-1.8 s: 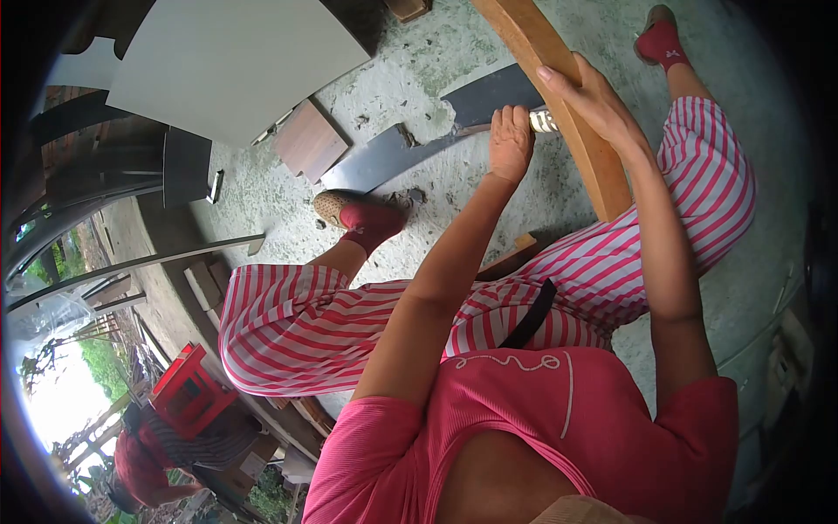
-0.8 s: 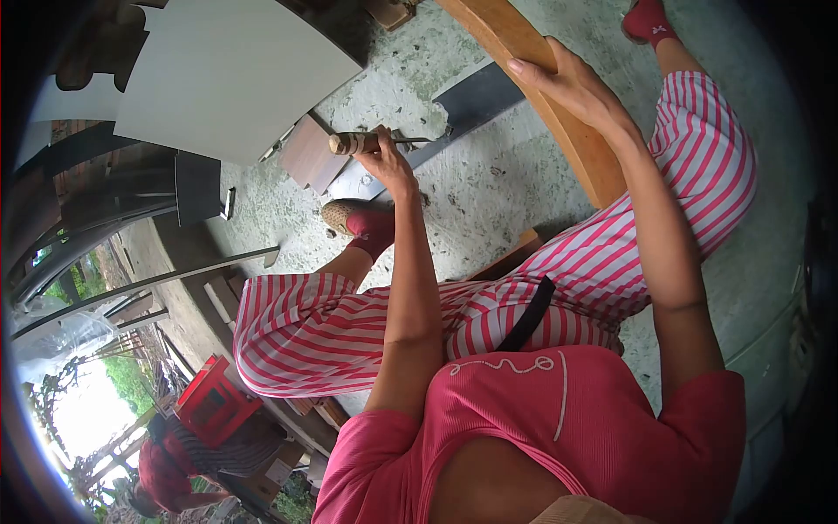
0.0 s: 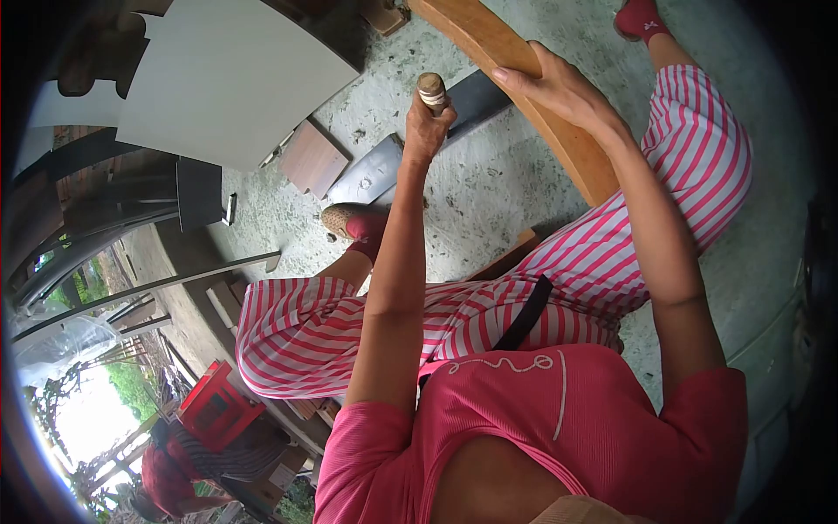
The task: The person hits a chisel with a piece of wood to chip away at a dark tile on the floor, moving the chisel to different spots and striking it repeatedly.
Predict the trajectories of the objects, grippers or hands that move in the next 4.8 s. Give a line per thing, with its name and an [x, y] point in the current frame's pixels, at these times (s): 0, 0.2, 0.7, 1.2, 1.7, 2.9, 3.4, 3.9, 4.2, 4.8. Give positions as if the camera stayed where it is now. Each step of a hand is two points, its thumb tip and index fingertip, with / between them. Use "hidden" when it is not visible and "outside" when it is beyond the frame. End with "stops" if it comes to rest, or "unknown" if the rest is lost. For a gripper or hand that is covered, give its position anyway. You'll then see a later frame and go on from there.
curved wooden block: [537, 89] [536, 84] [519, 105] [497, 85] [516, 72] [514, 81] stops
wooden-handled chisel: [431, 106] [451, 106] [470, 108] [458, 113] [455, 118] [492, 176] [469, 136] [369, 165] [360, 146] [379, 122]
left hand: [451, 104]/[441, 96] [465, 110]/[458, 97] [485, 116]/[480, 97] [470, 121]/[465, 104] [466, 124]/[457, 114] [503, 184]/[507, 182] [477, 139]/[470, 124] [358, 150]/[362, 153] [357, 129]/[353, 136] [393, 112]/[378, 115]
right hand: [496, 81]/[519, 60] [499, 76]/[524, 51] [498, 112]/[518, 81] [486, 104]/[500, 70] [502, 84]/[513, 50] [500, 83]/[516, 73] [498, 85]/[513, 72] [496, 90]/[513, 76] [489, 91]/[508, 76] [495, 92]/[515, 75]

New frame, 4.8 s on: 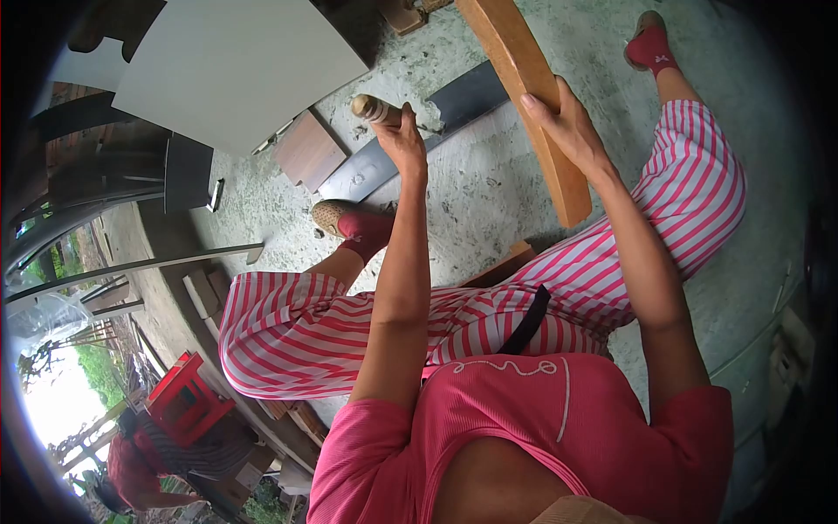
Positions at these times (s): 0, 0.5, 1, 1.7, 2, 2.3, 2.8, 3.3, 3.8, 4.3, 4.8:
curved wooden block: [536, 96] [532, 95] [532, 94] [532, 96] [534, 101] [534, 90] [535, 93] [462, 85] [430, 96] [434, 82] [429, 123]
wooden-handled chisel: [392, 118] [382, 128] [370, 123] [372, 131] [390, 124] [386, 116] [407, 118] [422, 127] [419, 124] [419, 119] [430, 123]
left hand: [408, 109]/[391, 110] [391, 110]/[378, 114] [382, 105]/[370, 111] [375, 113]/[366, 121] [399, 107]/[392, 113] [401, 101]/[389, 104] [427, 106]/[413, 108] [440, 116]/[426, 115] [437, 124]/[417, 120] [434, 121]/[414, 114] [444, 122]/[425, 115]
right hand: [524, 101]/[538, 89] [518, 100]/[530, 88] [518, 100]/[533, 87] [518, 101]/[535, 87] [518, 107]/[535, 93] [521, 89]/[530, 82] [521, 94]/[533, 87] [436, 121]/[467, 56] [418, 141]/[442, 84] [427, 126]/[453, 72] [433, 131]/[457, 78]

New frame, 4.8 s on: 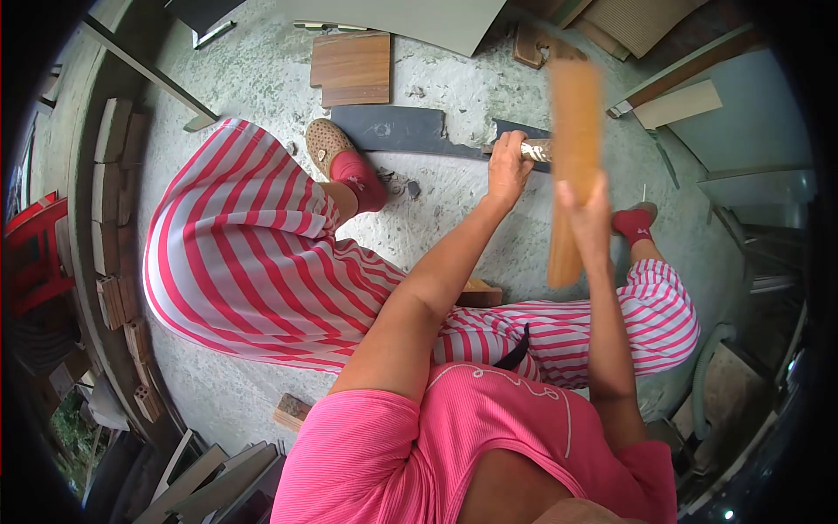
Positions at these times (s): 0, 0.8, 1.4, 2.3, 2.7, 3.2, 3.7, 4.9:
curved wooden block: [576, 170] [641, 184] [558, 189] [605, 192] [615, 199] [616, 194] [636, 199] [553, 179]
wooden-handled chisel: [521, 151] [517, 153] [515, 159] [536, 182] [535, 167] [531, 170] [519, 174] [511, 161]
left hand: [530, 159]/[526, 143] [531, 159]/[522, 142] [526, 162]/[521, 149] [535, 193]/[545, 178] [537, 177]/[544, 159] [537, 177]/[540, 162] [529, 179]/[530, 164] [531, 168]/[524, 151]
right hand: [591, 184]/[615, 165] [598, 206]/[623, 179] [552, 197]/[562, 182] [604, 192]/[602, 186] [616, 196]/[613, 194] [615, 195]/[612, 192] [612, 227]/[621, 200] [539, 207]/[567, 172]

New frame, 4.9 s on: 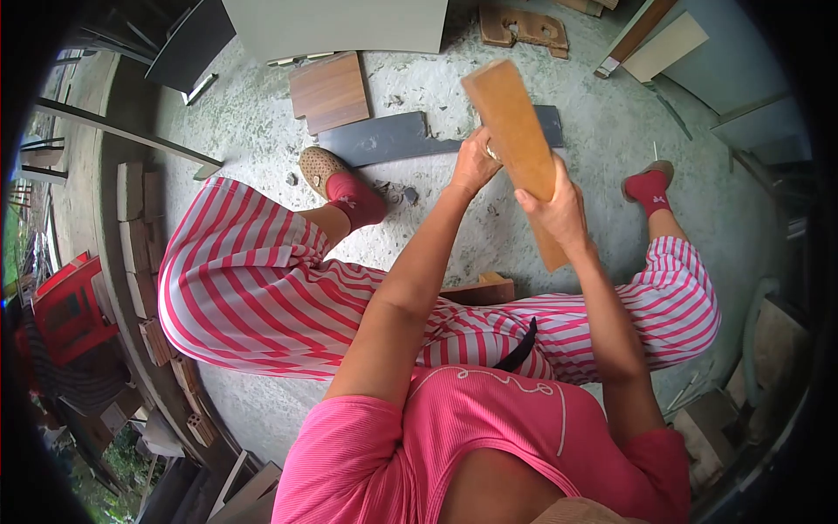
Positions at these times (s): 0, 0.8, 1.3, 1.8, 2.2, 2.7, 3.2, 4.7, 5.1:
curved wooden block: [526, 160] [700, 191] [694, 192] [692, 191] [685, 190] [677, 191] [668, 190] [634, 177] [633, 179]
wooden-handled chisel: [490, 149] [517, 163] [532, 163] [531, 166] [547, 162] [534, 167] [528, 167] [514, 166] [473, 122]
long dark notched tile: [440, 145] [440, 145] [440, 145] [440, 145] [440, 145] [440, 145] [447, 163] [458, 157] [458, 157]
left hand: [512, 151]/[501, 135] [524, 165]/[522, 154] [538, 163]/[536, 160] [537, 170]/[536, 160] [552, 173]/[553, 159] [539, 181]/[540, 168] [538, 171]/[532, 159] [528, 176]/[522, 155] [498, 126]/[479, 123]
right hand: [515, 192]/[542, 148] [703, 213]/[695, 180] [683, 217]/[688, 194] [684, 212]/[686, 191] [675, 213]/[685, 191] [665, 211]/[680, 194] [654, 205]/[674, 188] [618, 197]/[642, 174] [617, 195]/[642, 172]

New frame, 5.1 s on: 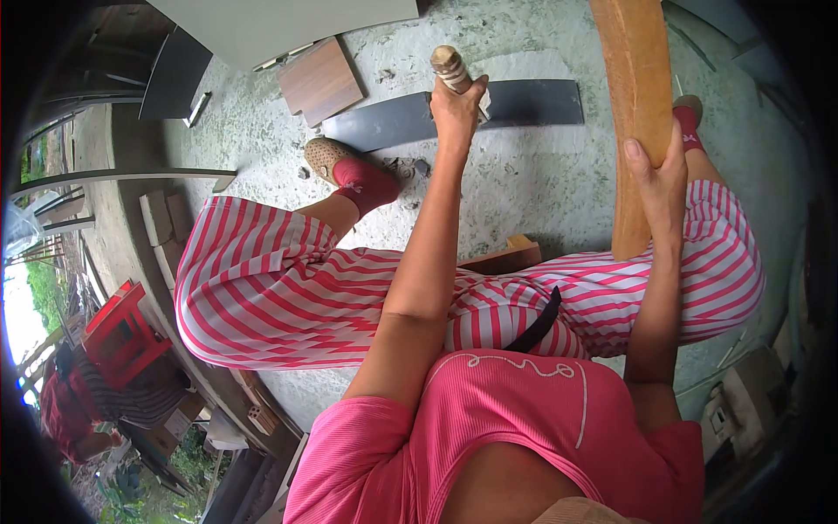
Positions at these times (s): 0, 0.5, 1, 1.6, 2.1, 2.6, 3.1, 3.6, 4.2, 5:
curved wooden block: [642, 115] [639, 118] [633, 119] [630, 118] [629, 120] [624, 122] [547, 119] [546, 95] [542, 113] [560, 101]
wooden-handled chisel: [457, 81] [458, 87] [465, 91] [468, 92] [475, 91] [476, 92] [484, 100] [485, 96] [467, 89] [473, 90]
left hand: [485, 79]/[465, 80] [484, 79]/[468, 85] [493, 91]/[476, 86] [494, 94]/[480, 87] [496, 99]/[483, 88] [495, 103]/[484, 86] [508, 110]/[501, 86] [506, 112]/[498, 85] [488, 100]/[481, 87] [492, 103]/[483, 92]
right hand: [624, 136]/[653, 106] [621, 139]/[647, 108] [615, 143]/[644, 106] [611, 143]/[639, 103] [611, 145]/[639, 103] [607, 146]/[634, 105] [545, 162]/[564, 106] [537, 117]/[556, 77] [533, 120]/[547, 104] [552, 107]/[560, 93]

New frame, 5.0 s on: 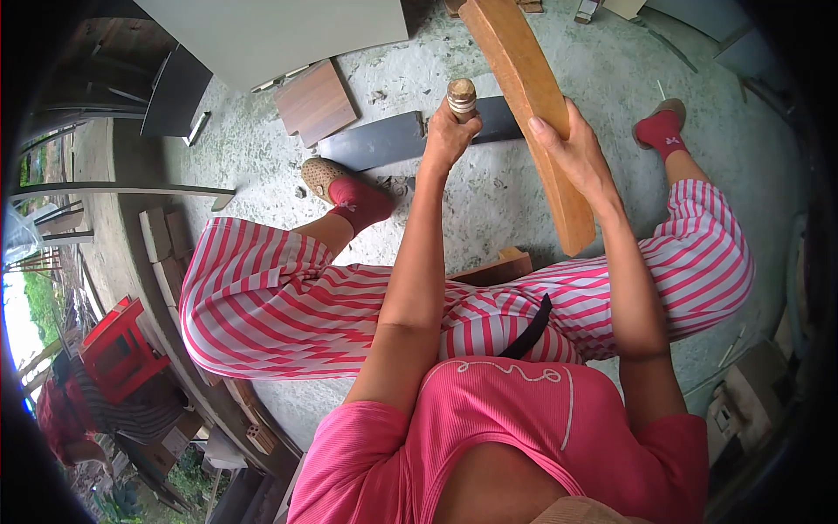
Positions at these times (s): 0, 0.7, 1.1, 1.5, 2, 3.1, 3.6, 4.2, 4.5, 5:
curved wooden block: [540, 115] [514, 127] [546, 101] [537, 103] [536, 106] [505, 124] [510, 117] [534, 107] [512, 112] [522, 107]
left hand: [478, 121]/[469, 111] [487, 121]/[485, 103] [486, 123]/[481, 112] [494, 124]/[488, 107] [492, 129]/[492, 109] [491, 129]/[492, 111] [492, 128]/[490, 116] [493, 126]/[488, 113] [488, 127]/[487, 114] [496, 129]/[491, 112]
right hand: [531, 121]/[541, 107] [501, 150]/[523, 119] [519, 124]/[541, 76] [519, 129]/[543, 73] [520, 128]/[543, 84] [494, 149]/[514, 109] [497, 145]/[519, 98] [512, 139]/[531, 89] [497, 145]/[519, 100] [508, 138]/[530, 87]

